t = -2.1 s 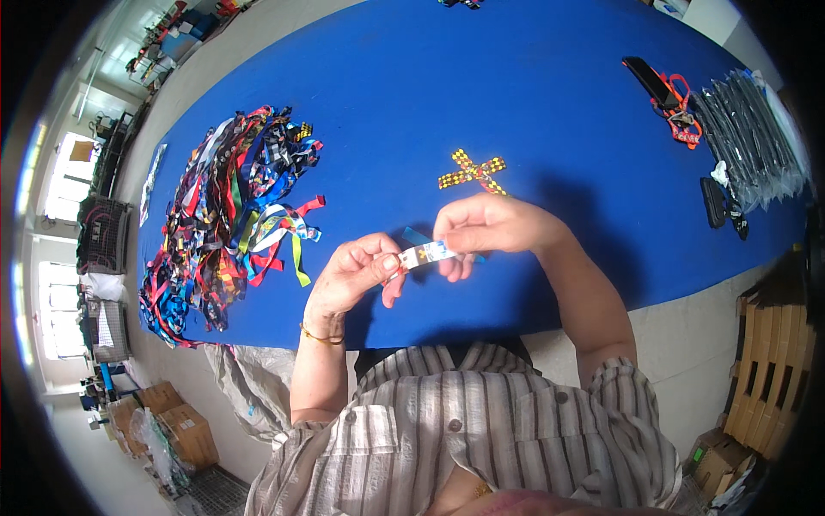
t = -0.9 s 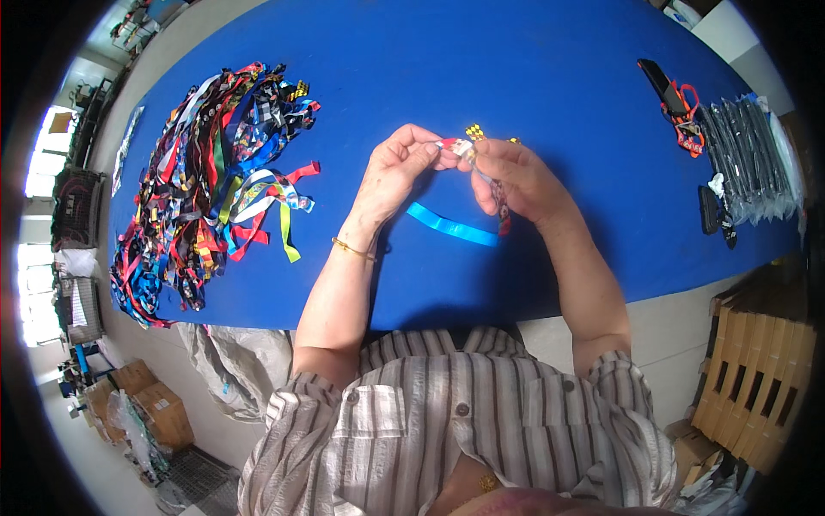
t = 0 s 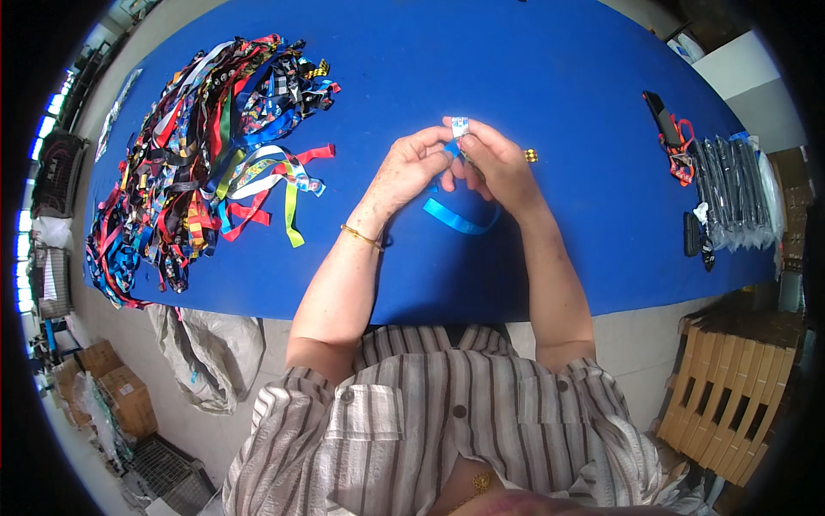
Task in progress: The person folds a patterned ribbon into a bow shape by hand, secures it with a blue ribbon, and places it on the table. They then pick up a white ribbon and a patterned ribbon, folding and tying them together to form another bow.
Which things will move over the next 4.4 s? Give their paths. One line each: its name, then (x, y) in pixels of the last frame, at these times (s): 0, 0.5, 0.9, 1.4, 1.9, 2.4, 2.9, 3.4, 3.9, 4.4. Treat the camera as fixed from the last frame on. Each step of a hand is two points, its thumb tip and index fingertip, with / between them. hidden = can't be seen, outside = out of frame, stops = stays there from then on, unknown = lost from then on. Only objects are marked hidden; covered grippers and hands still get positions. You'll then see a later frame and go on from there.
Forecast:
patterned ribbon with blue backing: (460, 144) (469, 153) (479, 168) (474, 165) (440, 144) (432, 151) (437, 161) (431, 164) (447, 162) (452, 152)
left hand: (450, 154)/(467, 142) (462, 165)/(477, 150) (467, 156)/(469, 169) (465, 156)/(470, 168) (414, 114)/(430, 121) (406, 119)/(421, 124) (423, 133)/(444, 149) (419, 130)/(431, 141) (441, 145)/(456, 153) (442, 133)/(455, 140)
right hand: (466, 136)/(449, 125) (474, 142)/(470, 138) (487, 136)/(483, 136) (476, 149)/(471, 144) (460, 163)/(455, 164) (469, 158)/(464, 145) (474, 149)/(468, 147) (469, 156)/(461, 158) (474, 148)/(461, 171) (480, 141)/(470, 148)

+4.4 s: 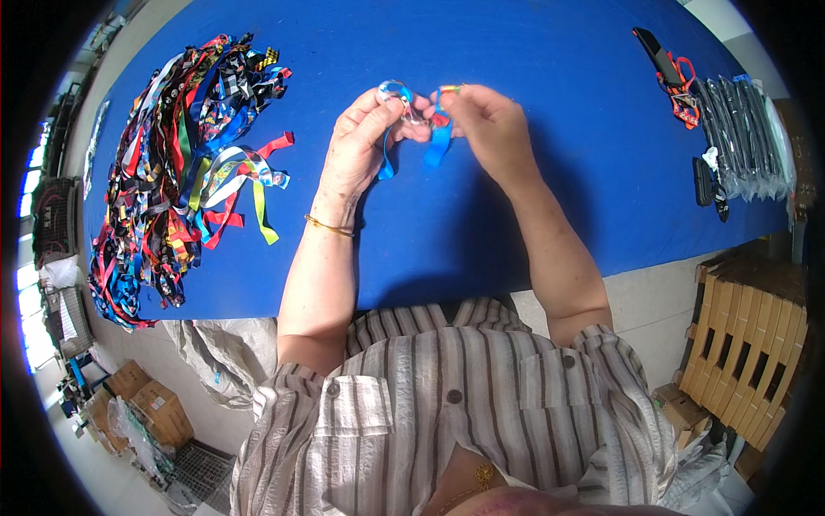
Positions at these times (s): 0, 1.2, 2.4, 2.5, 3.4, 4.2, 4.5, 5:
left hand: (397, 97)/(414, 102) (401, 101)/(418, 109) (424, 123)/(421, 109) (426, 120)/(423, 110) (410, 112)/(414, 117) (418, 133)/(398, 130) (425, 137)/(403, 132) (433, 125)/(414, 127)
right hand: (442, 98)/(435, 108) (438, 102)/(430, 93) (434, 111)/(437, 104) (433, 111)/(436, 104) (420, 127)/(430, 124) (426, 137)/(430, 108) (433, 142)/(428, 111) (430, 132)/(436, 106)

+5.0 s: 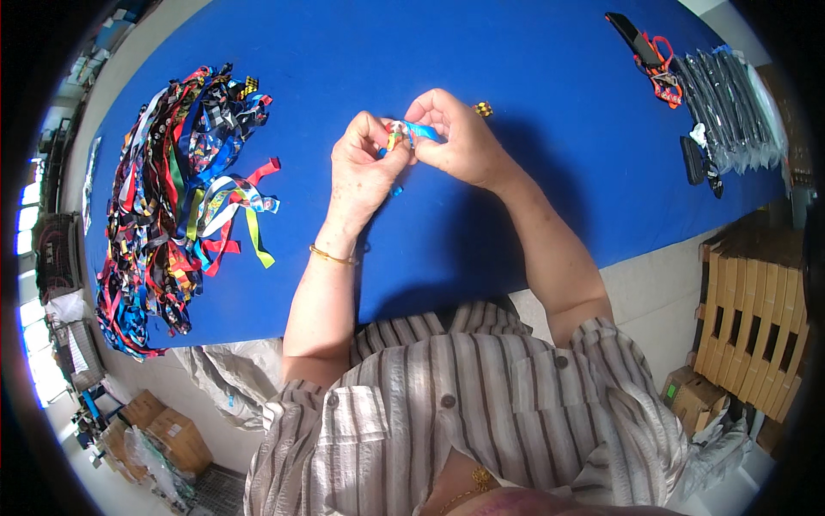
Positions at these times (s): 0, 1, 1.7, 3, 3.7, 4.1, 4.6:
left hand: (410, 140)/(391, 144) (401, 142)/(384, 152) (399, 146)/(392, 149) (405, 148)/(406, 149) (387, 142)/(399, 119) (386, 130)/(388, 109) (396, 141)/(394, 122)
right hand: (408, 147)/(411, 121) (406, 152)/(407, 127) (414, 119)/(411, 137) (428, 119)/(428, 129) (426, 110)/(436, 107) (411, 123)/(415, 120) (414, 120)/(413, 120)

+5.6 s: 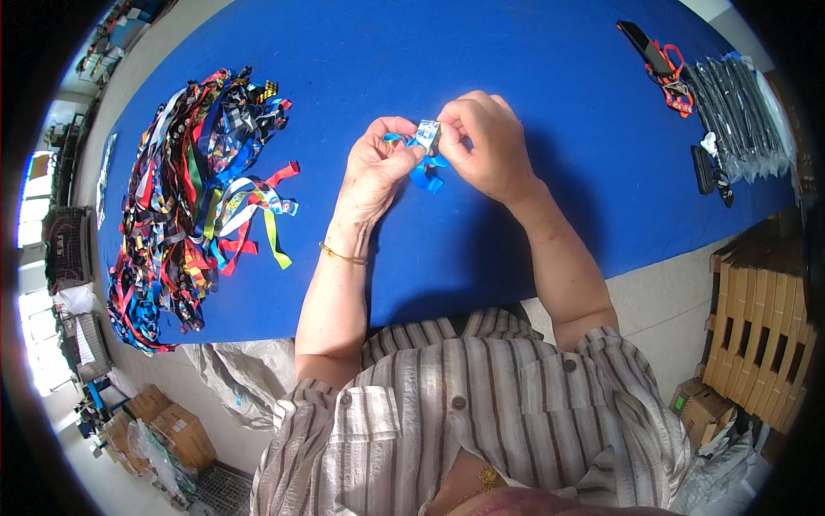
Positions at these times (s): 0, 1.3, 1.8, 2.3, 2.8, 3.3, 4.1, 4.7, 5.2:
left hand: (420, 149)/(415, 126) (407, 130)/(411, 123) (396, 127)/(395, 133) (396, 130)/(397, 134) (422, 140)/(414, 137) (416, 138)/(408, 134) (416, 140)/(408, 130) (414, 135)/(415, 130) (420, 143)/(425, 152)
right hand: (446, 126)/(452, 122) (431, 118)/(429, 122) (424, 143)/(428, 144) (427, 141)/(438, 150) (433, 127)/(434, 134) (434, 137)/(428, 138) (434, 133)/(437, 135) (428, 130)/(430, 132) (455, 107)/(456, 110)

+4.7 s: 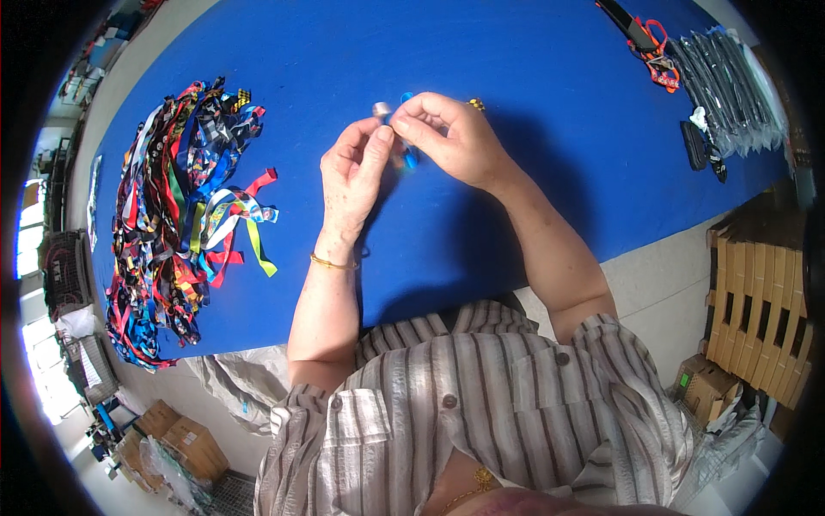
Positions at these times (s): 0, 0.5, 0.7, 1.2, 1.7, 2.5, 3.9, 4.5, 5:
patterned ribbon with blue backing: (397, 132) (405, 140) (409, 150) (419, 154) (394, 128) (397, 130) (383, 137) stops
left hand: (386, 131)/(388, 125) (392, 138)/(399, 147) (402, 145)/(406, 155) (415, 154)/(419, 158) (381, 130)/(391, 134) (380, 128)/(396, 132) (351, 117)/(380, 135) (349, 119)/(382, 137) (343, 116)/(378, 136)
right hand: (399, 125)/(402, 126) (425, 97)/(427, 101) (404, 131)/(412, 132) (405, 125)/(412, 127) (444, 73)/(441, 78) (406, 129)/(411, 126) (408, 123)/(387, 110) (398, 121)/(382, 133) (404, 116)/(385, 124)

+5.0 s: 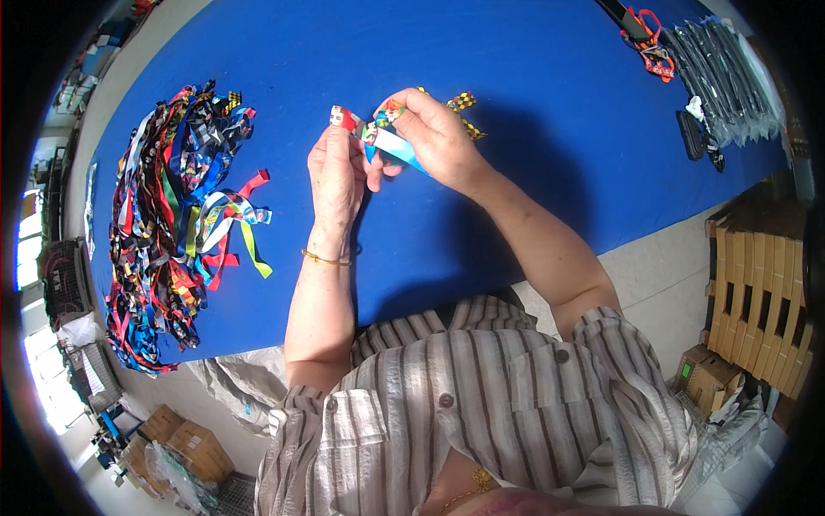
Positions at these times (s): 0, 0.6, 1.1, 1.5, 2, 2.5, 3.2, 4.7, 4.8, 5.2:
patterned ribbon with blue backing: (371, 133) (369, 134) (369, 133) (377, 125) (381, 125) (421, 143) (434, 111) (437, 105) stops
left hand: (332, 114)/(368, 133) (334, 117)/(372, 135) (332, 118)/(368, 134) (342, 122)/(376, 129) (370, 126)/(378, 133) (407, 143)/(410, 144) (413, 132)/(411, 125) (429, 139)/(439, 110) (436, 141)/(438, 111) (440, 143)/(439, 112)
right hand: (394, 112)/(375, 121) (392, 112)/(372, 108) (396, 108)/(369, 118) (401, 104)/(377, 112) (406, 112)/(397, 115) (438, 132)/(445, 132) (449, 102)/(459, 103) (462, 133)/(476, 124) (471, 127)/(482, 126) (460, 96)/(469, 87)

